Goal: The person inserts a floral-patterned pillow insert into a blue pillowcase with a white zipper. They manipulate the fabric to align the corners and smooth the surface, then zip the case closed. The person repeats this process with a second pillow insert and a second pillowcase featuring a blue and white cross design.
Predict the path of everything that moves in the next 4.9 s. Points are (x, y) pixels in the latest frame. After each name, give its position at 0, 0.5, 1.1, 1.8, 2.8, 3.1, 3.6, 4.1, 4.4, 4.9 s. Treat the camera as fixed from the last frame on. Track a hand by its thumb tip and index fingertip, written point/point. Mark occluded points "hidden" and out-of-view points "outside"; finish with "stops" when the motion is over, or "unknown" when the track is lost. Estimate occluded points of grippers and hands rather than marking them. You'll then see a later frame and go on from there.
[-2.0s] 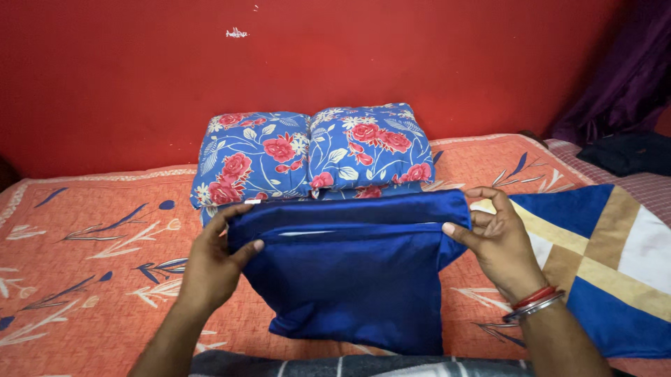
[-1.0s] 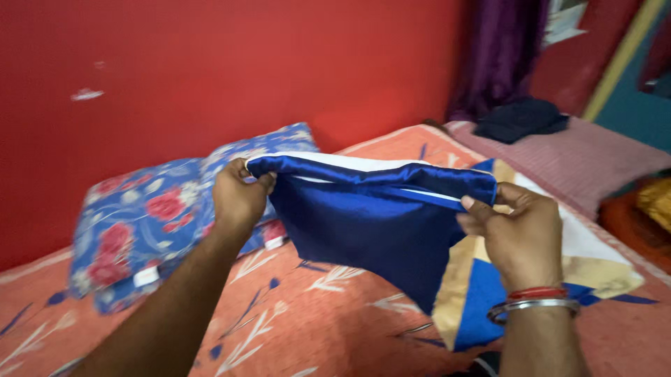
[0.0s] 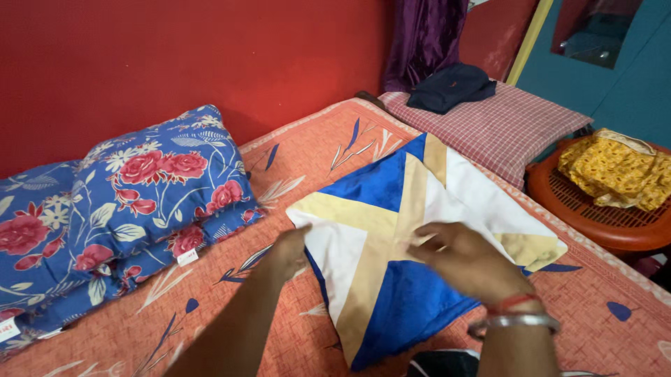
empty blue-backed cross-pattern pillowcase: (404, 243) (457, 247) (573, 233) (596, 244) (359, 196) stops
stuffed cross-pattern pillowcase with white zipper: hidden hidden hidden hidden outside outside outside outside (652, 215) (473, 214)
left hand: (310, 225)/(318, 234) (367, 250)/(352, 234) (445, 262)/(420, 246) (513, 259)/(488, 225) outside outside outside outside (549, 202)/(527, 168) (393, 216)/(386, 210)
right hand: (406, 247)/(416, 237) (520, 248)/(531, 252) (648, 263)/outside outside outside outside outside outside outside (555, 184)/(559, 180)

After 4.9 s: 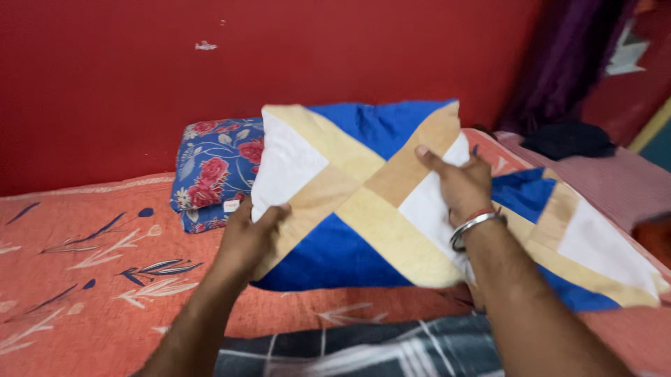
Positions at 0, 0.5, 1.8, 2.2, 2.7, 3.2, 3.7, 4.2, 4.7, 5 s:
stuffed cross-pattern pillowcase with white zipper: (360, 191) (328, 216) (230, 226) (182, 238) (146, 247) (186, 208) (159, 234) (120, 247) (139, 265) (163, 255)
left hand: (286, 207)/(285, 202) (261, 222)/(252, 205) (139, 262)/(129, 248) (78, 273)/(93, 274) (75, 283)/(76, 272) (84, 284)/(44, 265) (110, 283)/(67, 271) (81, 281)/(35, 261) (141, 287)/(122, 247) (123, 275)/(64, 247)
right hand: (420, 150)/(427, 146) (383, 174)/(413, 144) (317, 198)/(307, 180) (259, 216)/(256, 161) (157, 283)/(120, 211) (205, 187)/(213, 170) (210, 200)/(211, 178) (127, 259)/(110, 185) (152, 274)/(114, 238) (176, 243)/(165, 215)

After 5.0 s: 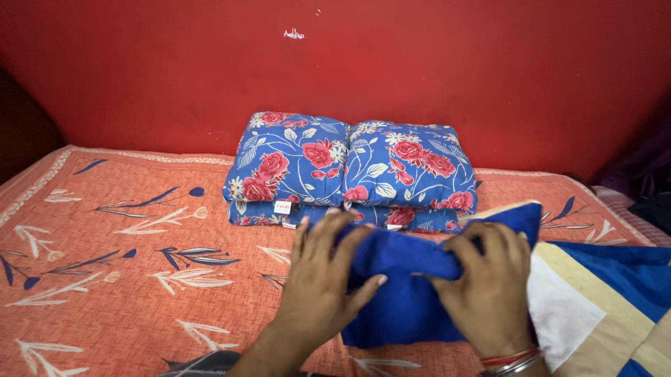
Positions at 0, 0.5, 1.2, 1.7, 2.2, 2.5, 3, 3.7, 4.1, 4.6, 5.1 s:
stuffed cross-pattern pillowcase with white zipper: (414, 283) (401, 248) (357, 274) (346, 264) (334, 254) (330, 253) (322, 257) stops
left hand: (380, 280)/(366, 226) (359, 254)/(321, 205) (347, 262)/(362, 238) (384, 297)/(389, 280) (395, 294)/(385, 275) (404, 300)/(393, 277) (402, 290)/(401, 272) (391, 301)/(378, 298) (385, 298)/(375, 299) (393, 300)/(384, 286) (391, 292)/(382, 294)
right hand: (430, 279)/(447, 250) (457, 241)/(489, 248) (447, 247)/(442, 225) (417, 278)/(430, 243) (410, 312)/(413, 236) (416, 285)/(412, 236) (394, 304)/(408, 234) (400, 275)/(400, 255) (401, 277)/(405, 262) (404, 284)/(400, 255) (407, 276)/(407, 275)

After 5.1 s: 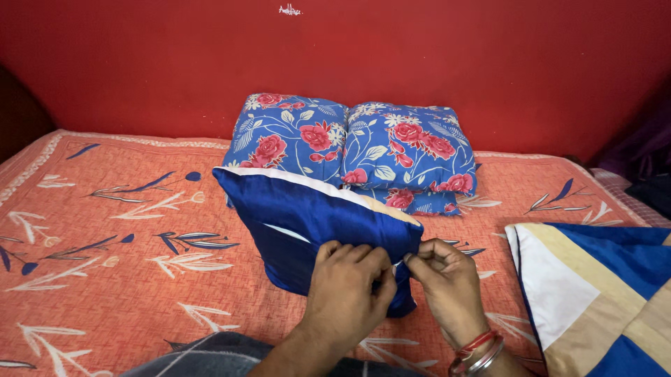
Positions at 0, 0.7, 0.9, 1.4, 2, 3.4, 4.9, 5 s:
stuffed cross-pattern pillowcase with white zipper: (322, 240) (344, 233) (340, 234) (343, 238) (351, 237) (369, 241) (386, 246) (386, 246)
left hand: (391, 273)/(382, 275) (368, 253)/(360, 253) (369, 254)/(360, 254) (380, 264)/(372, 259) (367, 249)/(357, 249) stops
right hand: (406, 257)/(407, 256) (441, 240)/(438, 239) (428, 244)/(446, 220) (396, 264)/(396, 250) (403, 257)/(405, 249) (404, 250)/(405, 243) (409, 251)/(409, 241) (403, 252)/(407, 237)

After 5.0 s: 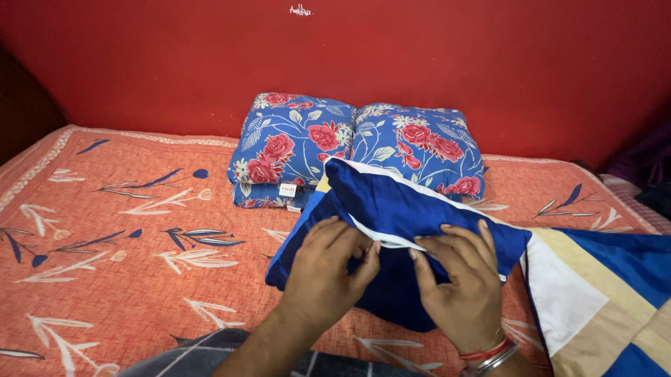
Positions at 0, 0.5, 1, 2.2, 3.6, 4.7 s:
stuffed cross-pattern pillowcase with white zipper: (396, 247) (404, 255) (402, 255) (404, 252) (391, 299) (403, 300)
blue floral pillow insert: hidden hidden hidden hidden (392, 268) (397, 254)
left hand: (378, 246)/(364, 251) (401, 267)/(392, 264) (381, 246)/(365, 253) (346, 221)/(332, 184) (371, 239)/(357, 209) (372, 239)/(366, 212)
right hand: (414, 253)/(418, 238) (410, 261)/(410, 246) (408, 258)/(413, 252) (414, 253)/(418, 243) (410, 264)/(416, 250) (388, 262)/(393, 227)

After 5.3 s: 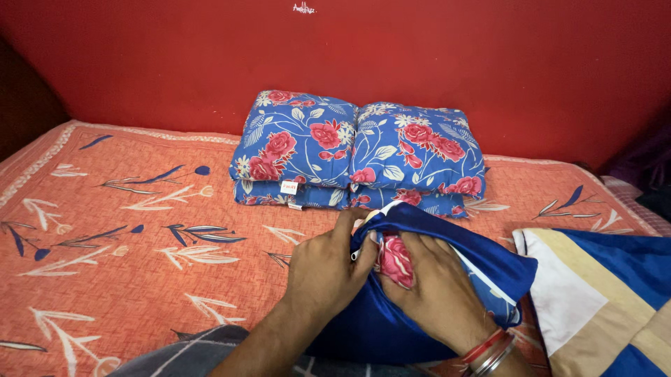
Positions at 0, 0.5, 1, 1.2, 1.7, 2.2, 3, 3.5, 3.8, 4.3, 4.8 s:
stuffed cross-pattern pillowcase with white zipper: (396, 298) (395, 301) (387, 300) (382, 303) (383, 291) (382, 285) (363, 297) (365, 300) (364, 303) (363, 308) (362, 309)
blue floral pillow insert: (401, 264) (398, 270) (391, 269) (383, 268) (376, 247) (343, 246) (347, 258) (362, 260) (368, 253) (370, 248) (363, 242)
left hand: (373, 236)/(365, 214) (359, 235)/(352, 218) (344, 233)/(340, 218) (338, 234)/(334, 216) (322, 234)/(326, 211) (408, 278)/(413, 256) (430, 290)/(409, 226) (397, 280)/(402, 261) (389, 278)/(395, 264) (384, 261)/(381, 244) (411, 274)/(413, 236)
right hand: (384, 277)/(398, 228) (379, 283)/(376, 253) (377, 276)/(373, 248) (371, 282)/(370, 255) (436, 251)/(452, 223) (423, 253)/(425, 215) (435, 242)/(438, 225) (450, 236)/(451, 227) (454, 249)/(443, 237) (441, 266)/(443, 268) (415, 271)/(430, 232)

